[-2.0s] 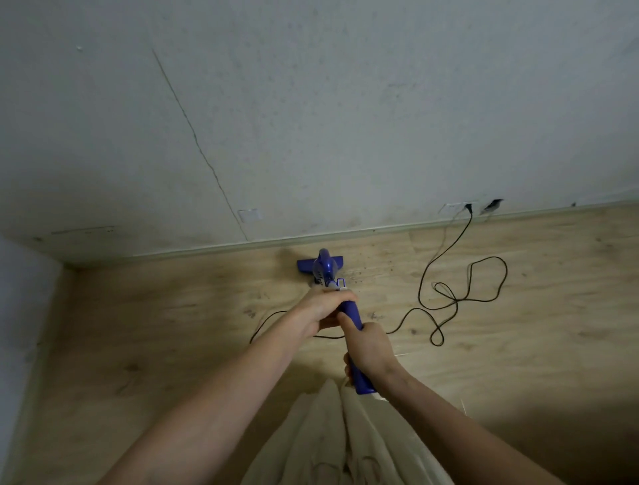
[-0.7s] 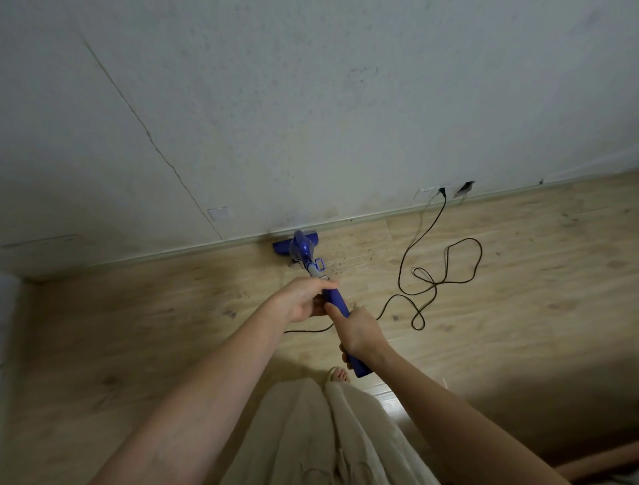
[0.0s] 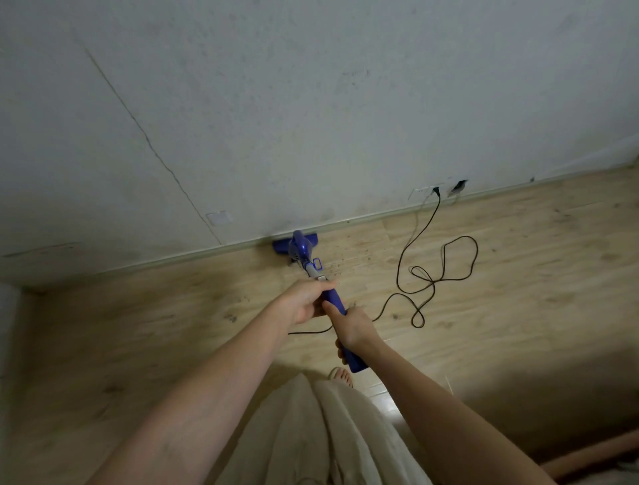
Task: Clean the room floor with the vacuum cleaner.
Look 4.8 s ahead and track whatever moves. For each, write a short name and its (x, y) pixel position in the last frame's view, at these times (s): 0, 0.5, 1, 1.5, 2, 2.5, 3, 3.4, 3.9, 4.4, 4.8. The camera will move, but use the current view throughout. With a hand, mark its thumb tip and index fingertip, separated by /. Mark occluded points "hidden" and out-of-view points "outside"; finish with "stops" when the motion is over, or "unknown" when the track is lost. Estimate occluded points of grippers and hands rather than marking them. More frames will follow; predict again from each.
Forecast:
blue corded stick vacuum cleaner: (332, 297) (341, 303) (340, 315) (331, 307) (329, 298) (365, 304) (407, 311) (419, 257) (447, 255) (453, 253) (451, 251)
left hand: (340, 284)/(337, 286) (349, 290)/(347, 296) (345, 300)/(346, 301) (338, 290)/(337, 291) (334, 280)/(333, 281) (369, 292)/(365, 294) (415, 297)/(407, 300) (422, 246)/(417, 249) (448, 243)/(446, 246) (456, 242)/(451, 246) (456, 239)/(446, 246)
right hand: (325, 301)/(337, 327) (336, 308)/(346, 334) (335, 321)/(348, 349) (325, 322)/(333, 333) (320, 306)/(328, 318) (361, 313)/(369, 327) (404, 321)/(407, 340) (420, 261)/(424, 276) (447, 261)/(455, 273) (453, 259)/(460, 271) (454, 256)/(461, 269)

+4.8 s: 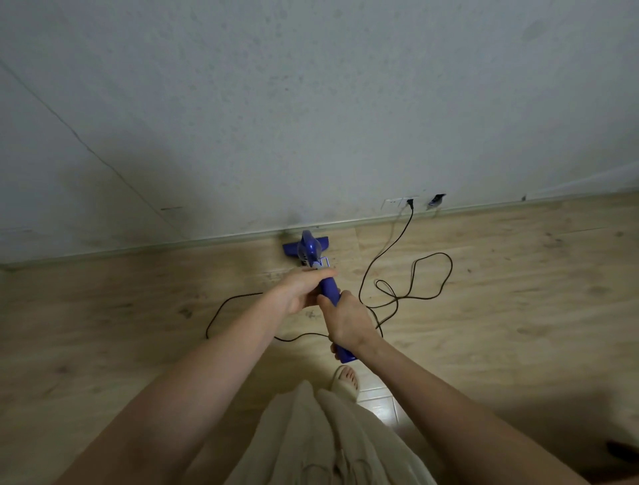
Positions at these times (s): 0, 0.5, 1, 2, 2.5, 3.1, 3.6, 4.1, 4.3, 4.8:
blue corded stick vacuum cleaner: (329, 286) (325, 286) (336, 292) (340, 285) (346, 282) (361, 299) (346, 296) (352, 308) (379, 302) (397, 300)
left hand: (340, 273)/(336, 277) (336, 272)/(333, 276) (346, 277)/(341, 285) (348, 272)/(343, 276) (352, 268)/(347, 271) (366, 286)/(360, 288) (355, 282)/(350, 283) (362, 295)/(358, 300) (385, 290)/(380, 294) (406, 289)/(398, 291)
right hand: (321, 294)/(329, 308) (318, 294)/(325, 306) (330, 305)/(337, 318) (334, 295)/(341, 308) (340, 291)/(345, 301) (356, 311)/(364, 324) (340, 305)/(347, 315) (346, 319)/(357, 336) (375, 312)/(382, 330) (392, 306)/(396, 328)

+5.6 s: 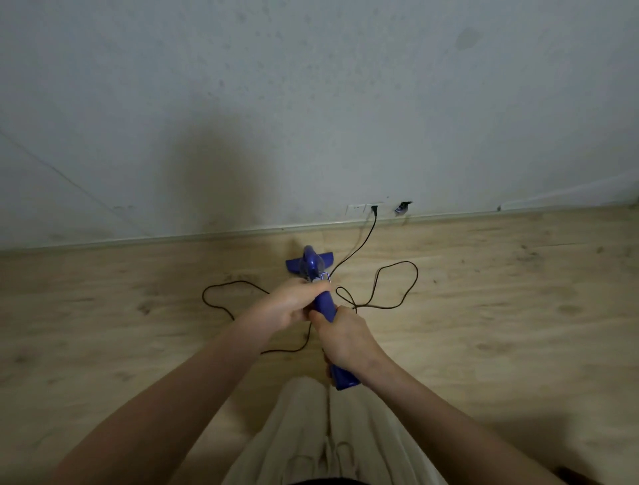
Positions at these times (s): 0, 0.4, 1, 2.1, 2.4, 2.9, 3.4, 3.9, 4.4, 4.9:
blue corded stick vacuum cleaner: (323, 301) (318, 304) (330, 320) (317, 313) (338, 310) (375, 335) (351, 336) (337, 336) (350, 303) (440, 261)
left hand: (335, 284)/(331, 290) (330, 289)/(327, 292) (340, 303)/(333, 306) (328, 295)/(322, 302) (349, 297)/(340, 297) (381, 321)/(374, 320) (362, 323)/(359, 324) (352, 324)/(347, 320) (361, 289)/(356, 292) (438, 248)/(430, 251)
right hand: (310, 310)/(319, 324) (306, 310)/(317, 326) (318, 331)/(326, 348) (300, 323)/(309, 341) (327, 321)/(334, 342) (365, 347)/(373, 373) (337, 345)/(341, 374) (321, 341)/(323, 369) (336, 309)/(341, 330) (437, 265)/(450, 286)

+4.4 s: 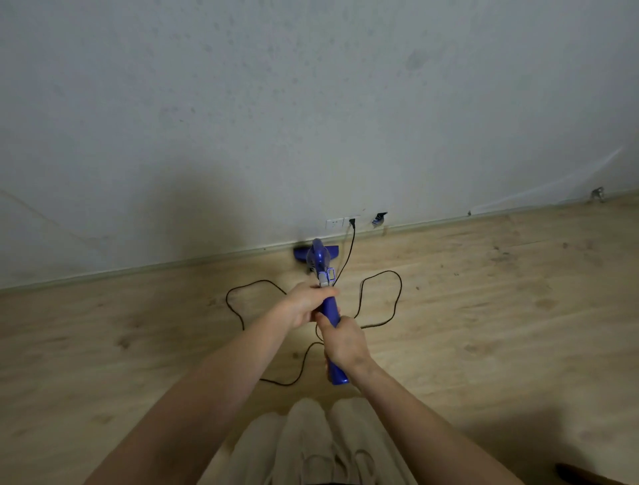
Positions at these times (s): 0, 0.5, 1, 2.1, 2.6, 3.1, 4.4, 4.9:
blue corded stick vacuum cleaner: (329, 306) (412, 259) (408, 292) (381, 299) (416, 297) (412, 295) (437, 274) (401, 295)
left hand: (340, 292)/(336, 296) (409, 247)/(402, 251) (407, 284)/(400, 285) (386, 287)/(381, 289) (417, 282)/(407, 286) (416, 283)/(408, 285) (438, 263)/(432, 264) (405, 281)/(400, 288)
right hand: (316, 312)/(322, 332) (408, 262)/(422, 280) (406, 301)/(419, 316) (373, 305)/(383, 323) (410, 303)/(421, 324) (408, 299)/(417, 317) (434, 278)/(447, 293) (397, 312)/(406, 315)

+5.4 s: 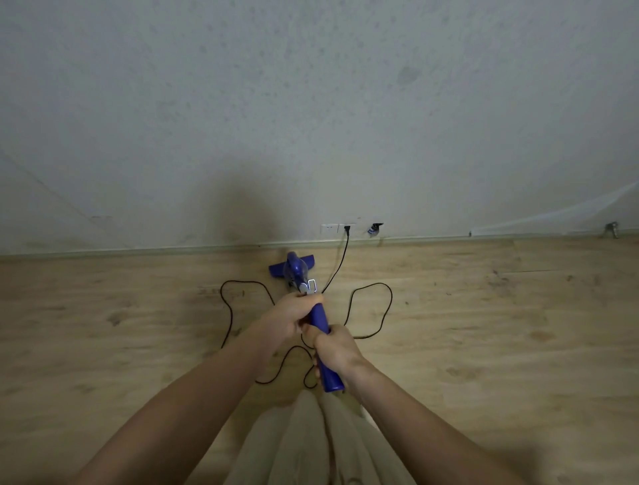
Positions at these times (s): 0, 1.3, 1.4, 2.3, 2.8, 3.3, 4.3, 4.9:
blue corded stick vacuum cleaner: (316, 313) (288, 302) (289, 301) (307, 396) outside (432, 397) (449, 292) (450, 325)
left hand: (328, 301)/(324, 302) (305, 290)/(301, 298) (305, 290)/(301, 297) (326, 381)/(317, 368) (398, 465)/(396, 451) (441, 384)/(437, 368) (459, 283)/(451, 283) (459, 314)/(450, 314)
right hand: (303, 326)/(309, 338) (270, 317)/(281, 330) (272, 325)/(281, 328) (277, 455)/(289, 440) outside (412, 450)/(415, 440) (441, 306)/(449, 315) (452, 341)/(454, 345)

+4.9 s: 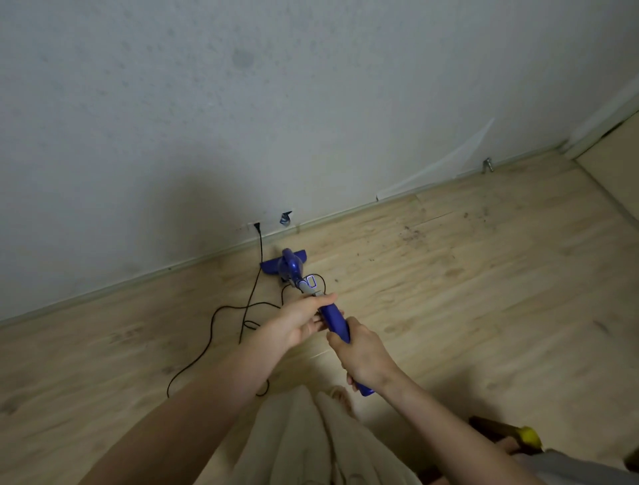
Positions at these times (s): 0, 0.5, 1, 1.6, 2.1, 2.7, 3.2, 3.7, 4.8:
blue corded stick vacuum cleaner: (330, 313) (328, 300) (326, 292) (363, 237) (382, 240) (367, 253) (412, 271) (390, 279) (458, 252)
left hand: (339, 298)/(334, 300) (335, 287)/(331, 287) (335, 280)/(330, 282) (366, 221)/(361, 231) (382, 228)/(375, 235) (372, 237)/(367, 243) (413, 260)/(410, 263) (394, 267)/(390, 272) (454, 237)/(446, 247)
right hand: (330, 331)/(335, 333) (328, 315)/(336, 327) (323, 303)/(327, 316) (362, 246)/(371, 253) (384, 248)/(393, 255) (367, 262)/(370, 267) (416, 278)/(419, 286) (386, 290)/(397, 298) (464, 259)/(474, 264)

